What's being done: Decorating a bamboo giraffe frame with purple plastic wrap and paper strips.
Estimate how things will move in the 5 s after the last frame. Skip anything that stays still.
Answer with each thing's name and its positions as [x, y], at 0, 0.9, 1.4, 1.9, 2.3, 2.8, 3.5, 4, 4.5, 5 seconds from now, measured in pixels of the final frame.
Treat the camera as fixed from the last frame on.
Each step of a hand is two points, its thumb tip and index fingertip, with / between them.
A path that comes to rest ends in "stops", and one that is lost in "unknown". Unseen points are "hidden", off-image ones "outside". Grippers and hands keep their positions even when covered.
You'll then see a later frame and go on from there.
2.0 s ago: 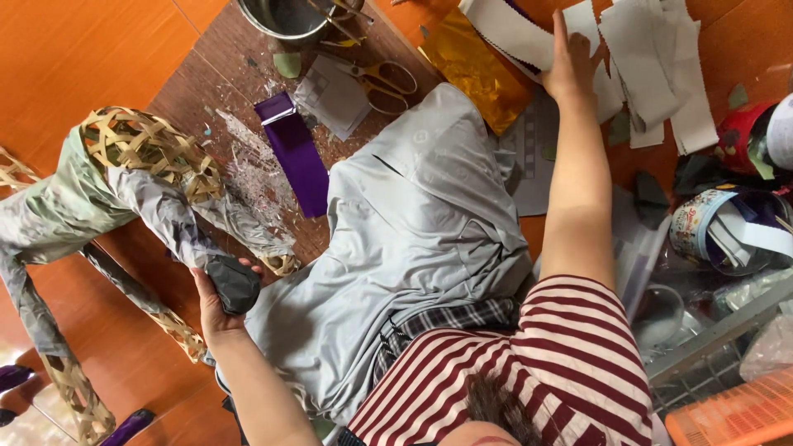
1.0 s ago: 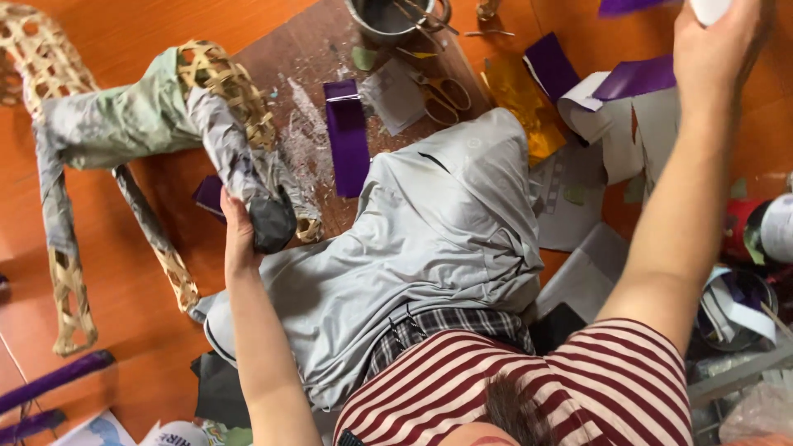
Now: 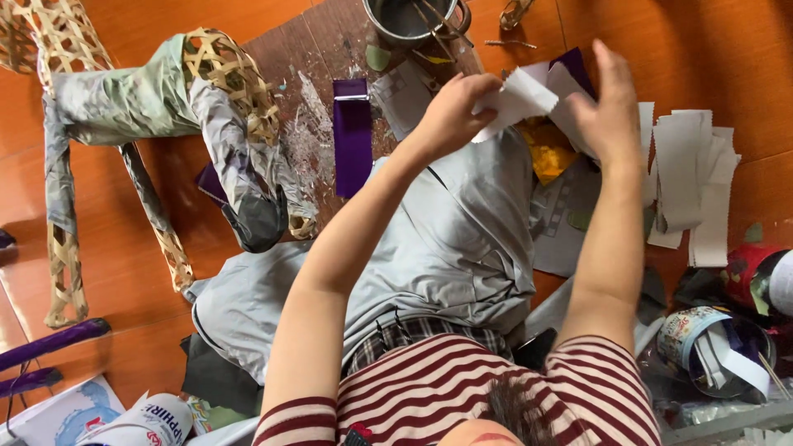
long purple strip with white backing: [527, 94] [450, 205] [452, 266] [450, 256] [442, 286] [624, 182] [479, 35] [430, 133] [371, 154] [359, 148]
long white strip with serrated edges: [514, 105] [417, 237] [414, 320] [431, 303] [413, 330] [400, 304] [398, 263] stops
left hand: [493, 115]/[502, 92] [423, 241]/[435, 191] [400, 289]/[415, 258] [417, 272]/[409, 270] [399, 295]/[408, 274] [370, 293]/[377, 278] [334, 262]/[338, 252] [306, 252]/[300, 247] [285, 259]/[287, 231] [277, 215]/[283, 217]
right hand: [575, 97]/[601, 40] [510, 171]/[482, 122] unknown

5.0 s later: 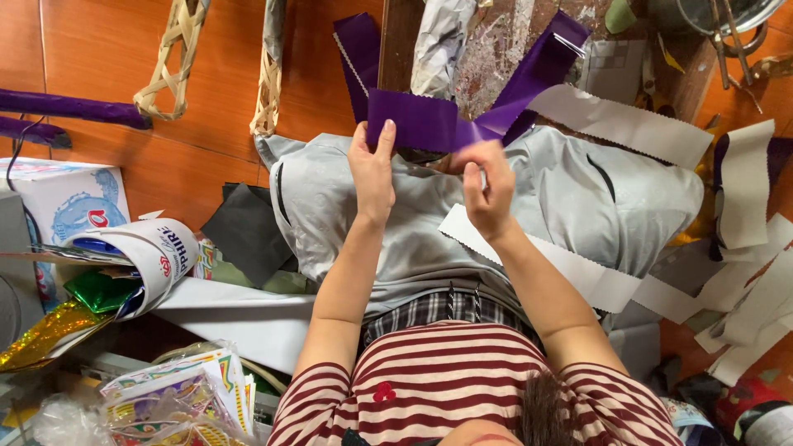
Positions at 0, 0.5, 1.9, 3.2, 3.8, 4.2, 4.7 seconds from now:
paper-covered bamboo giraffe frame: [440, 31] [440, 31] [433, 20] [439, 7] outside outside [431, 4]
long purple strip with white backing: [527, 105] [551, 105] [544, 113] [498, 123] outside [541, 105] [522, 102]
left hand: [388, 123]/[390, 128] [382, 119]/[385, 116] [427, 125]/[416, 103] [423, 129]/[410, 101] [425, 34]/[425, 23] [457, 94]/[450, 46] [435, 128]/[431, 103]
right hand: [469, 168]/[463, 151] [464, 124]/[462, 125] [443, 125]/[442, 128] [426, 101]/[419, 108] [407, 114]/[442, 66] [478, 106]/[462, 86] [452, 104]/[445, 100]

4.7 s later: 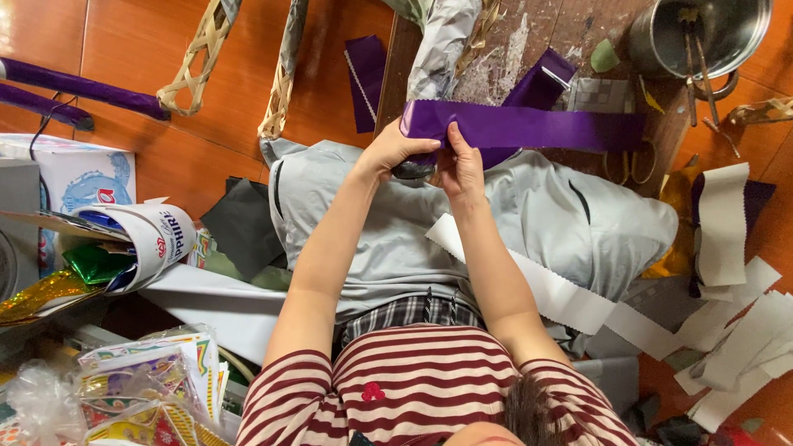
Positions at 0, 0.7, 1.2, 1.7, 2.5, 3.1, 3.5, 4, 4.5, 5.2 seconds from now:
paper-covered bamboo giraffe frame: [444, 31] [453, 28] [454, 32] [439, 23] [439, 22] [411, 2] outside outside outside outside
long purple strip with white backing: [520, 128] [429, 132] [422, 143] [453, 91] [446, 113] [422, 122] [407, 139] [432, 91] [442, 84] [428, 132]
wooden glue stick: [689, 72] [689, 72] [689, 72] [689, 72] [689, 72] [689, 72] [689, 72] [689, 72] [689, 72] [712, 29]
left hand: [437, 144]/[436, 121] [441, 134]/[428, 100] [386, 120]/[326, 89] [506, 99]/[559, 70] [437, 127]/[394, 63] [444, 132]/[406, 77] [403, 28]/outside [430, 73]/[404, 28] [447, 106]/[421, 35] [454, 63]/[454, 49]
right hand: [456, 124]/[450, 120] [436, 82]/[419, 105] [447, 94]/[418, 93] [416, 132]/[441, 106] [459, 126]/[441, 140] [451, 69]/[407, 70] [435, 83]/[445, 63] [471, 74]/[460, 78] [469, 82]/[462, 79] [675, 74]/[689, 68]

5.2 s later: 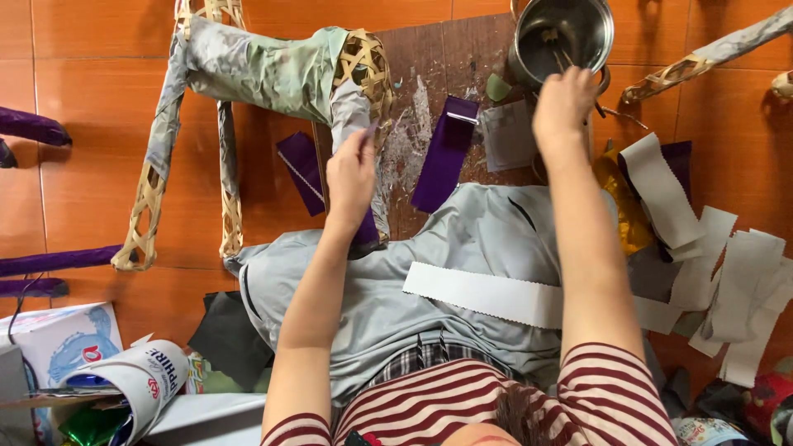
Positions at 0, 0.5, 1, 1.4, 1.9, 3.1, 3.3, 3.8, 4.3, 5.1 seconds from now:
paper-covered bamboo giraffe frame: [266, 72] [265, 74] [281, 76] [276, 74] [278, 77] [279, 86] [280, 88] [293, 93] [296, 95] [306, 90]
long purple strip with white backing: [367, 198] [352, 174] [361, 174] [362, 179] [362, 182] [369, 165] [371, 160] [369, 168] [368, 179] [377, 176]
wooden glue stick: [560, 59] [520, 83] [376, 162] [397, 151] [424, 190] [565, 88] stops
left hand: [369, 140]/[366, 129] [333, 134]/[337, 114] [347, 160]/[338, 119] [348, 163]/[337, 113] [350, 162]/[339, 109] [361, 155]/[333, 132] [379, 165]/[349, 138] [381, 171]/[342, 138] [378, 172]/[345, 137] [387, 180]/[336, 140]
right hand: [555, 95]/[564, 88] [555, 123]/[542, 119] [422, 184]/[412, 170] [442, 181]/[431, 166] [463, 212]/[453, 200] [388, 152]/[382, 159] [394, 148]/[391, 150] [422, 142]/[430, 125] [380, 128]/[377, 143] [366, 134]/[399, 108]

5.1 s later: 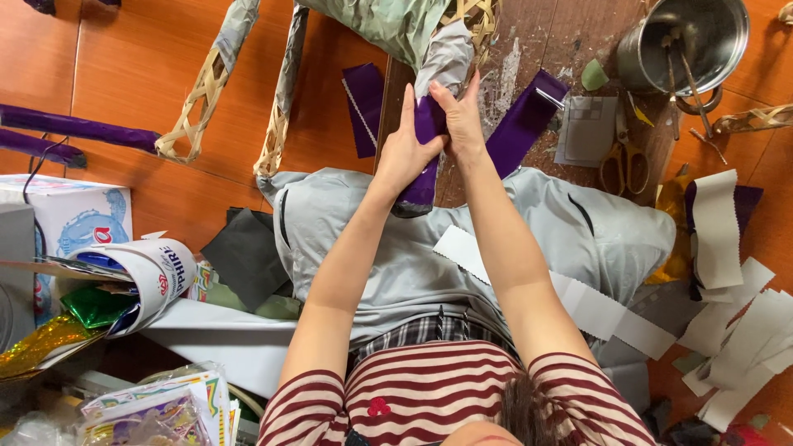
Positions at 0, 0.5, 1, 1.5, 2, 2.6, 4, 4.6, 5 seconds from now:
paper-covered bamboo giraffe frame: [382, 17] [384, 11] [375, 6] [377, 15] outside outside stops
long purple strip with white backing: [428, 134] [437, 144] [439, 144] [434, 149] [544, 35] outside stops
long white strip with serrated edges: [564, 295] [564, 295] [564, 295] [564, 295] [564, 295] [564, 295] [586, 305] [557, 289] [486, 249]
left hand: [443, 141]/[400, 83] [437, 176]/[438, 146] [425, 168]/[423, 149] [179, 187]/[174, 173] [288, 100]/[273, 74] [363, 161]/[377, 156] [465, 211]/[466, 218] [452, 208]/[456, 212] [261, 174]/[255, 171]
right hand: [436, 84]/[474, 66] [451, 83]/[486, 66] [445, 82]/[484, 71] [442, 151]/[411, 166] [571, 75]/[556, 59] [684, 135]/[695, 110] [662, 267]/[695, 257] [769, 208]/outside [498, 205]/[494, 186]

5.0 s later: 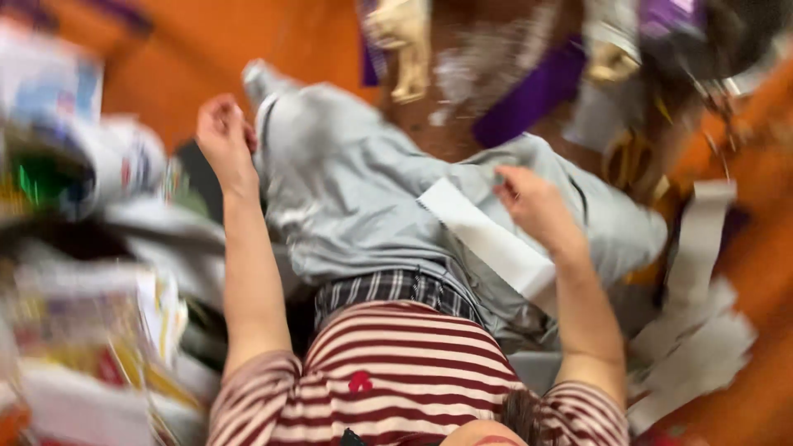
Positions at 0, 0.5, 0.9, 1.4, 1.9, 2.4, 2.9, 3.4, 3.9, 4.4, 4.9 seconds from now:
dark gray paper sheet: [198, 180] [198, 180] [198, 180] [198, 180] [230, 165] [224, 168] [226, 163] [233, 161] [175, 144] [305, 120] [265, 106]
second dark gray paper sheet: hidden hidden hidden hidden hidden hidden hidden hidden hidden [317, 165] [413, 105]
left hand: [238, 107]/[232, 102] [189, 180]/[187, 181] [215, 167]/[194, 179] [199, 186]/[203, 194] [203, 196]/[195, 195] [207, 195]/[192, 187] [220, 169]/[213, 169] [231, 167]/[237, 165] [163, 144]/[168, 155] [321, 132]/[322, 118] [233, 112]/[245, 110]
right hand: [497, 188]/[497, 168] [489, 153]/[489, 148] [497, 154]/[497, 148] [485, 159]/[487, 152] [482, 165]/[484, 156] [481, 166]/[483, 156] [483, 166]/[486, 153] [488, 169]/[491, 156] [475, 170]/[473, 154] [321, 188]/[301, 119] [420, 109]/[413, 88]

